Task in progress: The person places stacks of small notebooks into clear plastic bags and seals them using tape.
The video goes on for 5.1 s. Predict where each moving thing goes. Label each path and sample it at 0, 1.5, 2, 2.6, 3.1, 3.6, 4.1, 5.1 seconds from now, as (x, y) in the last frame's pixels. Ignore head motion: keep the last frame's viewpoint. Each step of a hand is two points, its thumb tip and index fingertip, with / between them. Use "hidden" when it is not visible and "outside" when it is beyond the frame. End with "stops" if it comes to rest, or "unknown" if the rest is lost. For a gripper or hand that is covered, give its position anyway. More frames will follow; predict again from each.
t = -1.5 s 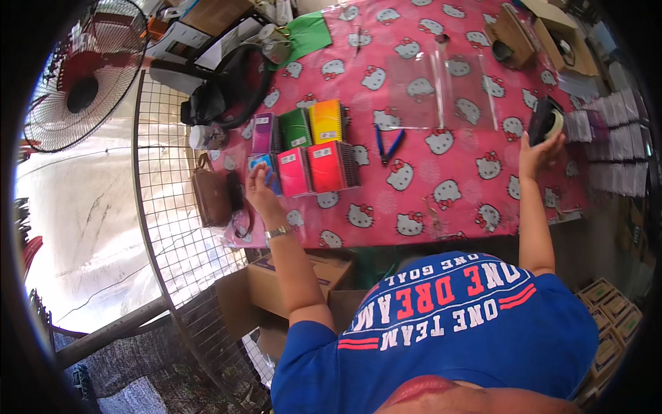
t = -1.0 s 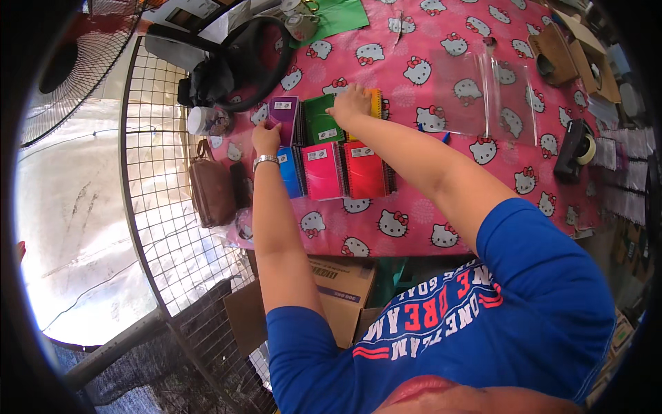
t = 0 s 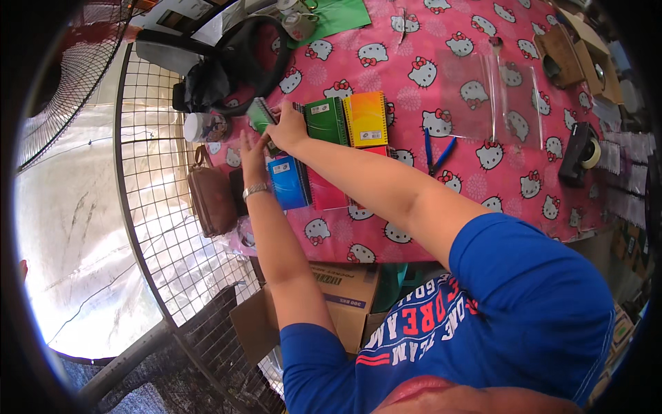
stack of small spiral notebooks: (265, 120) (332, 261) (324, 250) (304, 269) (360, 248) (486, 185) (477, 193) (470, 194)
left hand: (264, 144)/(257, 135) (317, 264)/(316, 251) (309, 251)/(311, 240) (297, 279)/(296, 259) (331, 272)/(346, 233) (478, 202)/(467, 166) (476, 203)/(470, 173) (459, 200)/(456, 175)
right hand: (268, 131)/(279, 114) (324, 179)/(335, 157) (322, 174)/(333, 154) (287, 169)/(292, 160) (347, 231)/(339, 175) (489, 200)/(512, 153) (478, 202)/(494, 180) (486, 210)/(499, 174)

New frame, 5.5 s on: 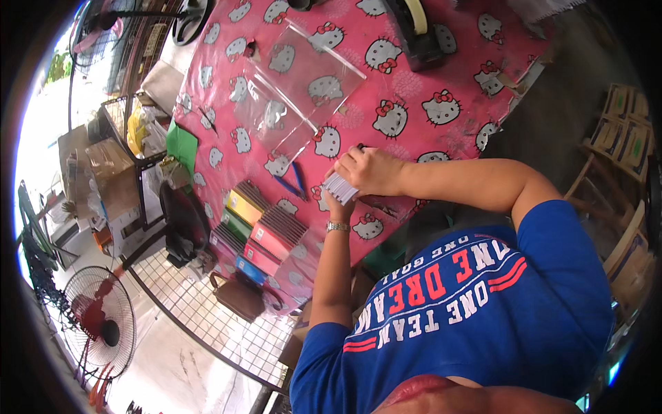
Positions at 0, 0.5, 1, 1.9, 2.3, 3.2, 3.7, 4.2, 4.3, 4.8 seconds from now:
stack of small spiral notebooks: (343, 183) (436, 119) (435, 118) (433, 118) (445, 99) (362, 155) (359, 153) (366, 155) stops
clear plastic bag: (310, 76) (311, 67) (316, 66) (258, 104) (346, 165) (383, 170) (377, 177) (360, 156) (359, 156) (352, 155)
left hand: (359, 176)/(344, 158) (346, 78)/(337, 78) (334, 77)/(334, 82) (220, 102)/(221, 109) (386, 174)/(387, 167) (410, 200)/(407, 194) (384, 200)/(382, 196) (357, 164)/(345, 161) (360, 164)/(348, 160) (356, 157)/(310, 141)
right hand: (355, 187)/(347, 161) (438, 135)/(448, 100) (436, 134)/(446, 100) (434, 134)/(445, 104) (439, 115)/(459, 81) (360, 138)/(380, 140) (354, 140)/(379, 124) (372, 142)/(369, 137) (370, 146)/(366, 140) (334, 140)/(321, 137)

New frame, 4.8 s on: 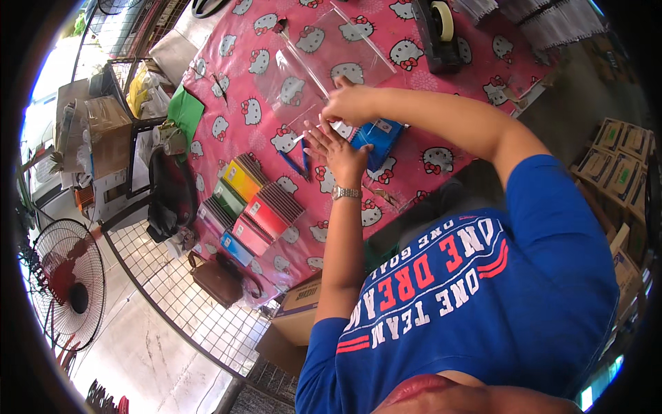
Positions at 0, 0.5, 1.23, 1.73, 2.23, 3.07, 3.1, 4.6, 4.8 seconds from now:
stack of small spiral notebooks: (376, 142) (375, 134) (366, 133) (370, 136) (364, 147) (374, 144) (375, 143) (380, 149) (388, 158)
clear plastic bag: (366, 137) (380, 122) (368, 123) (375, 125) (364, 140) (371, 138) (373, 137) (378, 146) (385, 152)
left hand: (367, 141)/(327, 117) (362, 145)/(354, 143) (379, 150)/(366, 149) (376, 160)/(362, 144) (381, 167)/(365, 152) (348, 144)/(341, 138) (345, 144)/(339, 138) (364, 153)/(366, 141) (369, 167)/(375, 149)
right hand: (348, 121)/(335, 117) (396, 150)/(389, 139) (450, 50)/(452, 53) (437, 90)/(434, 89) (376, 149)/(369, 135) (386, 135)/(390, 124) (388, 132)/(390, 119) (393, 147)/(384, 139) (396, 157)/(388, 145)

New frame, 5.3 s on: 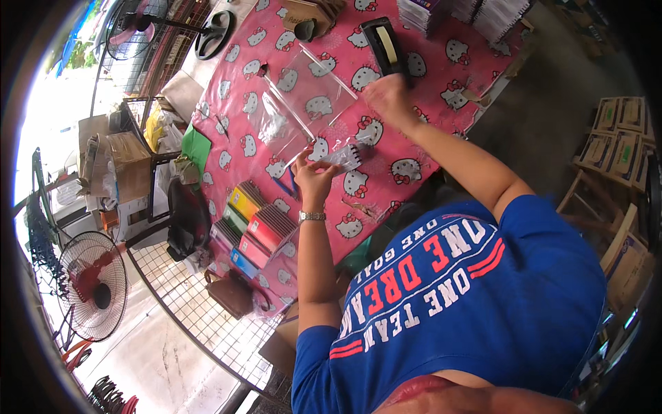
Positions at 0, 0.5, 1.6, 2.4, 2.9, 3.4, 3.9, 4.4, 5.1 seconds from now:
stack of small spiral notebooks: (348, 158) (347, 159) (345, 174) (344, 175) (351, 177) (345, 178) (346, 169) (349, 174) (348, 137)
clear plastic bag: (345, 157) (344, 157) (343, 173) (342, 171) (348, 174) (341, 176) (345, 168) (348, 174) (346, 135)
left hand: (336, 168)/(330, 163) (333, 157)/(334, 150) (353, 191)/(337, 170) (306, 184)/(319, 161) (336, 174)/(335, 161) (343, 186)/(340, 181) (340, 177)/(330, 169) (339, 172)/(339, 163) (324, 142)/(322, 134)
right hand: (371, 96)/(375, 93) (400, 95)/(398, 96) (370, 176)/(342, 150) (358, 161)/(345, 154) (353, 171)/(343, 166) (351, 181)/(354, 175) (402, 68)/(405, 70) (366, 122)/(367, 123) (364, 141)/(361, 113)

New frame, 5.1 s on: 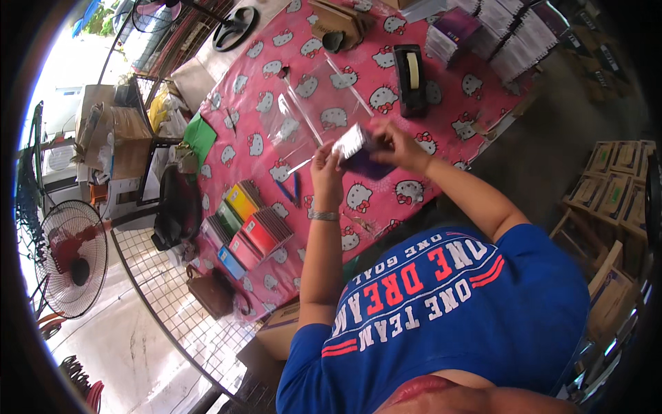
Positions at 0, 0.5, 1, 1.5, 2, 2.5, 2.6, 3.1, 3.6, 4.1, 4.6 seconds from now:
stack of small spiral notebooks: (362, 151) (472, 21) hidden hidden hidden hidden hidden hidden hidden hidden hidden
clear plastic bag: (360, 149) (472, 21) hidden hidden hidden hidden hidden hidden hidden hidden hidden
stack of small spiral notebooks: hidden hidden (217, 238) (221, 225) (217, 236) (205, 238) (207, 246) (261, 264) (278, 278) (269, 288) (268, 292)
left hand: (338, 152)/(336, 144) (279, 209)/(281, 203) (208, 249)/(208, 249) (222, 232)/(217, 233) (205, 243)/(206, 238) (207, 245)/(201, 241) (207, 252)/(205, 246) (246, 278)/(252, 264) (271, 285)/(270, 277) (266, 297)/(266, 288) (265, 301)/(266, 294)
right hand: (377, 157)/(378, 130) (473, 15)/(487, 33) (233, 207)/(235, 201) (237, 211)/(238, 196) (199, 228)/(197, 221) (210, 241)/(205, 231) (212, 241)/(208, 229) (221, 241)/(214, 229) (259, 235)/(255, 219) (242, 241)/(237, 230) (237, 243)/(231, 231)

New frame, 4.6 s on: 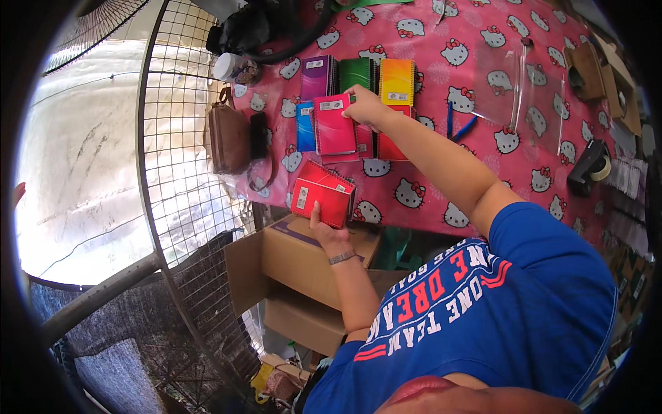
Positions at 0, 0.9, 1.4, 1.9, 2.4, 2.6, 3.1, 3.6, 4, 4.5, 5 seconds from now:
stack of small spiral notebooks: (323, 195) (306, 213) (314, 207) (371, 193) (511, 179) (514, 175) (506, 173) (502, 167) (561, 206) (560, 210) (578, 213)
clear plastic bag: (543, 103) (543, 103) (543, 103) (543, 103) (543, 103) (543, 103) (543, 103) (543, 103) (545, 109) (535, 103) (521, 169)
left hand: (313, 203)/(314, 193) (299, 230)/(300, 208) (306, 225)/(307, 205) (335, 208)/(353, 177) (503, 193)/(500, 154) (503, 187)/(498, 149) (508, 185)/(504, 148) (496, 172)/(489, 147) (538, 143)/(540, 129) (521, 96)/(523, 101) (512, 190)/(513, 188)
right hand: (342, 114)/(343, 95) (331, 127)/(332, 98) (316, 115)/(327, 103) (368, 164)/(366, 127) (515, 194)/(548, 147) (515, 195)/(542, 150) (503, 180)/(522, 156) (516, 177)/(529, 157) (558, 216)/(573, 205) (555, 220)/(573, 210) (568, 220)/(589, 214)

